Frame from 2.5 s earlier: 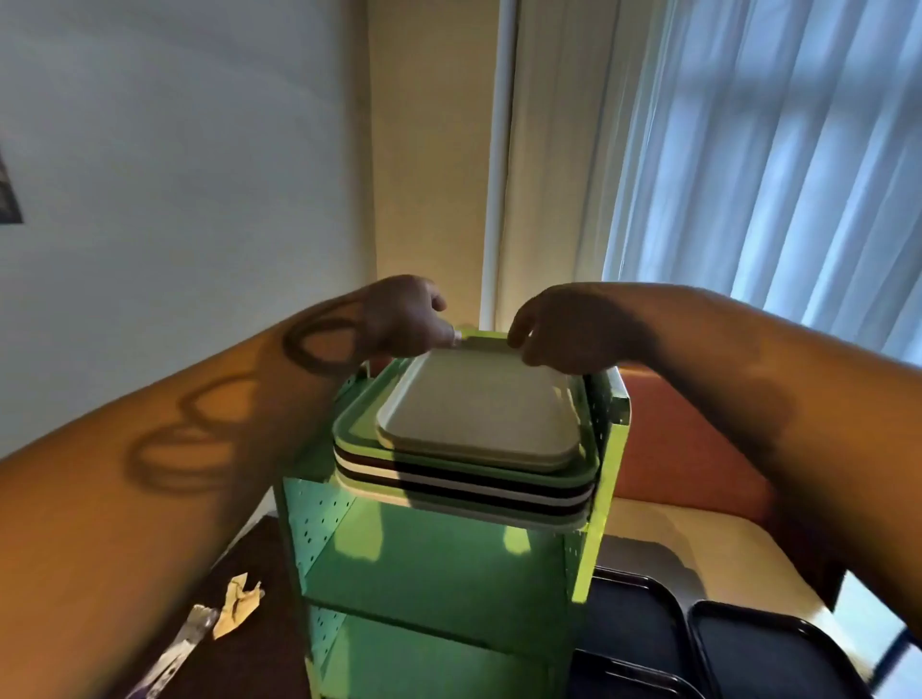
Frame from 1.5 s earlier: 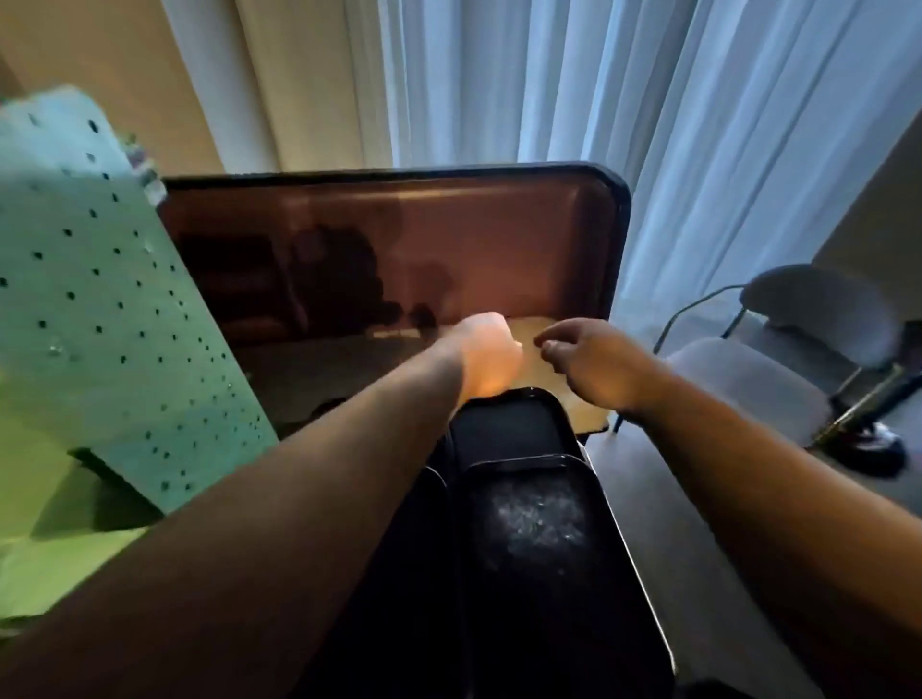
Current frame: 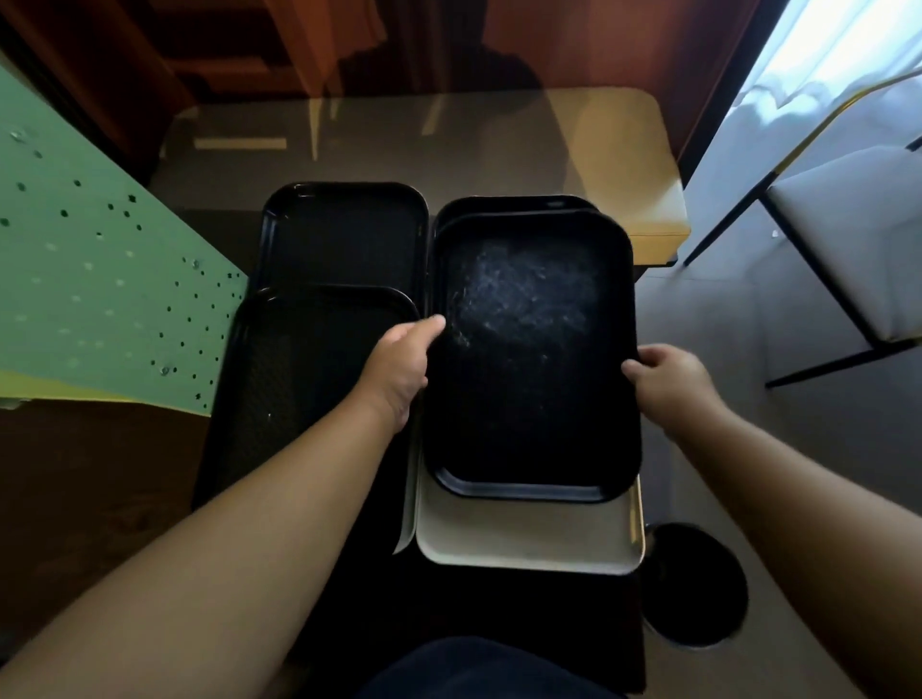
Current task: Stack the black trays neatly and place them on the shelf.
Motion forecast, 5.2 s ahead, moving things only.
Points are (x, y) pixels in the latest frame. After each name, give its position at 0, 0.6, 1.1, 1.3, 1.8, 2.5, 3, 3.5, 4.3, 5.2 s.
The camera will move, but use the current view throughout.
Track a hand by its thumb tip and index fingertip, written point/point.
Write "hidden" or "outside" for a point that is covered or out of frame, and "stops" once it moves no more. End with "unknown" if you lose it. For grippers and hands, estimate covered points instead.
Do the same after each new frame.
scuffed black tray: (533, 356) (524, 324) (536, 376) (519, 402) (453, 435) hidden hidden hidden hidden hidden
black tray with a white speck: (305, 389) (305, 389) (303, 423) (285, 433) (272, 435) (136, 437) (232, 448) (274, 342) (294, 287) (151, 403)
left hand: (440, 316)/(442, 328) (460, 324)/(445, 310) (412, 472)/(399, 464) (398, 459)/(387, 468) (433, 432)/(415, 448) (364, 504)/(386, 438) (167, 451)/(168, 423) (224, 430)/(202, 401) (276, 417)/(283, 415) (80, 427)/(114, 391)
right hand: (626, 364)/(618, 360) (601, 331)/(611, 332) (619, 358)/(611, 367) (604, 372)/(595, 383) (493, 375)/(468, 410) (385, 398)/(388, 428) (401, 435)/(390, 433) (405, 319)/(407, 339) (404, 307)/(414, 299) (375, 337)/(378, 341)

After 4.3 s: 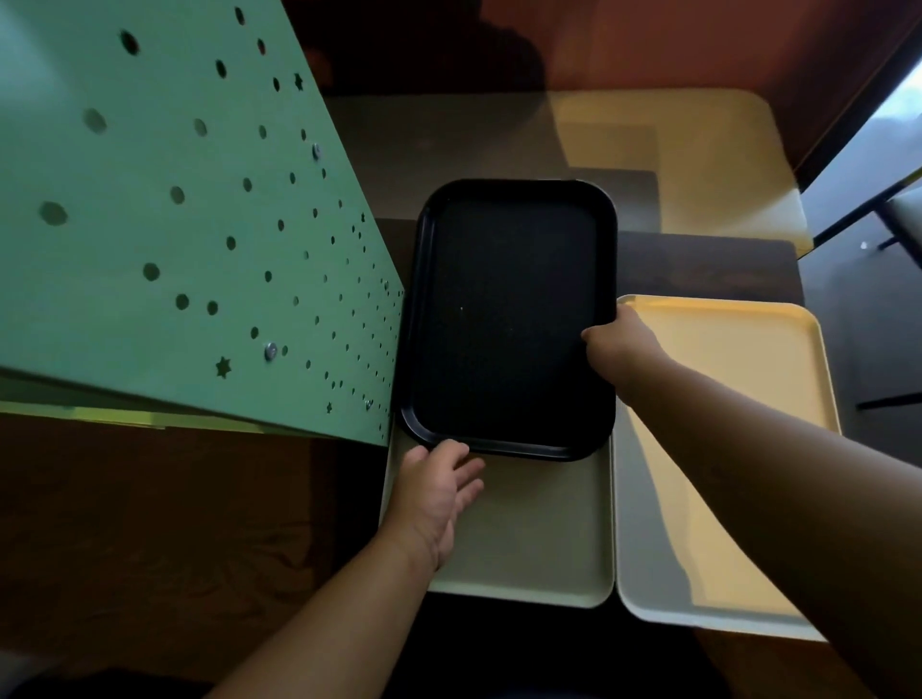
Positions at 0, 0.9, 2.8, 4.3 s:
black tray with a white speck: (510, 317) (530, 448) hidden outside
left hand: (461, 453)/(458, 448) (373, 494)/(353, 438) unknown
right hand: (587, 334)/(588, 323) (665, 391)/(683, 399) unknown

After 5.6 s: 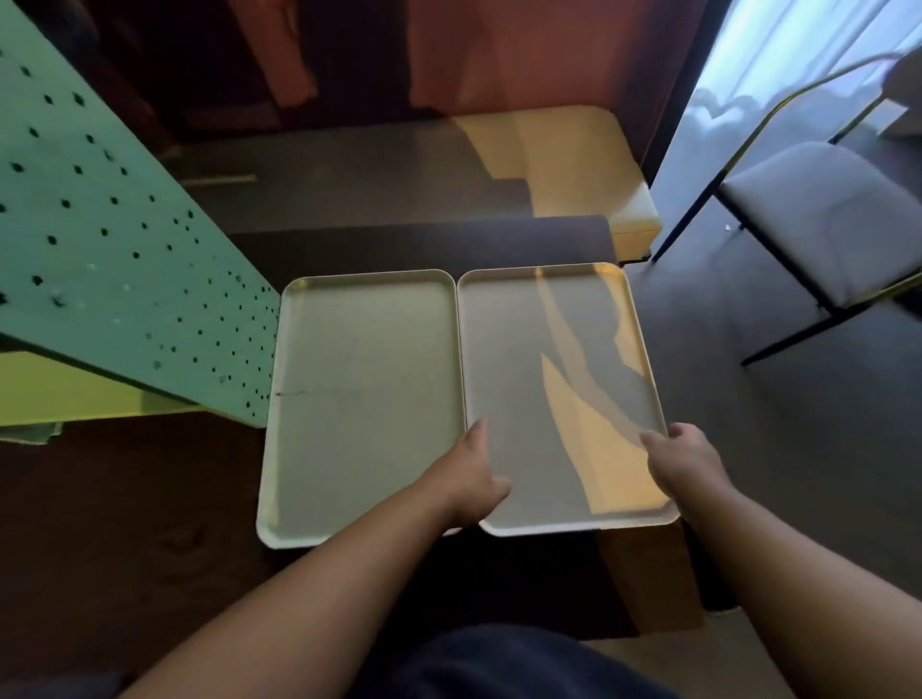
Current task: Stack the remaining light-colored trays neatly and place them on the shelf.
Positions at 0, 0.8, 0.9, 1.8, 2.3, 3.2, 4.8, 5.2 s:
cream tray: (562, 392) (452, 379) (414, 391) (348, 394) (353, 404) (371, 398) hidden hidden
pale greenish tray: (367, 404) (367, 404) (367, 404) (367, 404) (392, 541) (401, 516) hidden hidden
left hand: (511, 481)/(479, 416) (353, 437)/(363, 430) (315, 448)/(326, 446) (255, 481)/(269, 447) (265, 480)/(264, 470) (254, 461)/(263, 446) unknown
right hand: (645, 430)/(672, 430) (554, 390)/(542, 424) (518, 402)/(513, 426) (457, 435)/(464, 424) (462, 430)/(477, 422) (480, 395)/(490, 417) unknown

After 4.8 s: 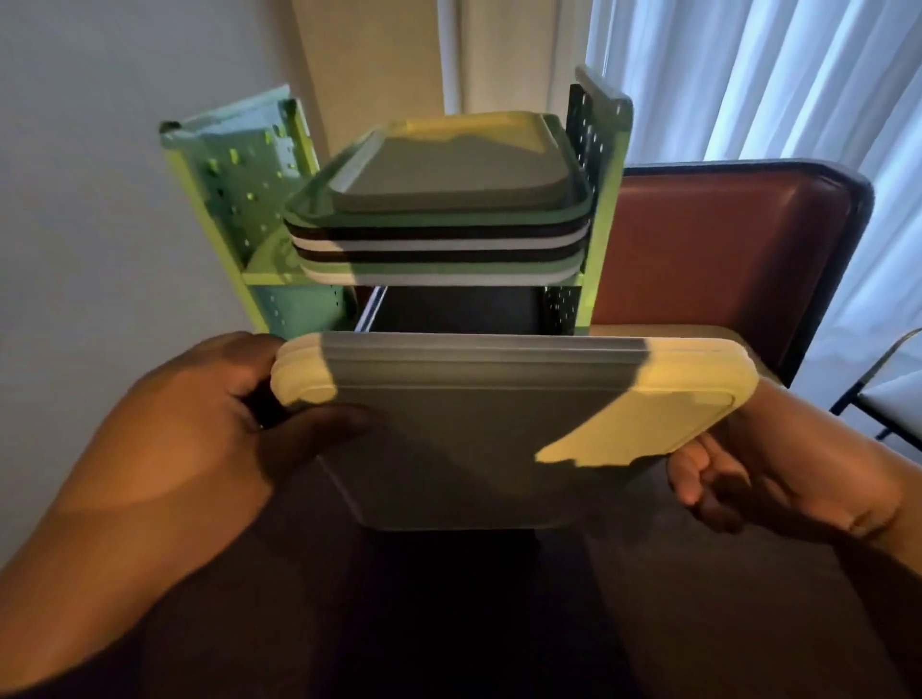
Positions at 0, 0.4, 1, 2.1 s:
cream tray: (511, 411) (455, 453) (409, 488) (444, 481)

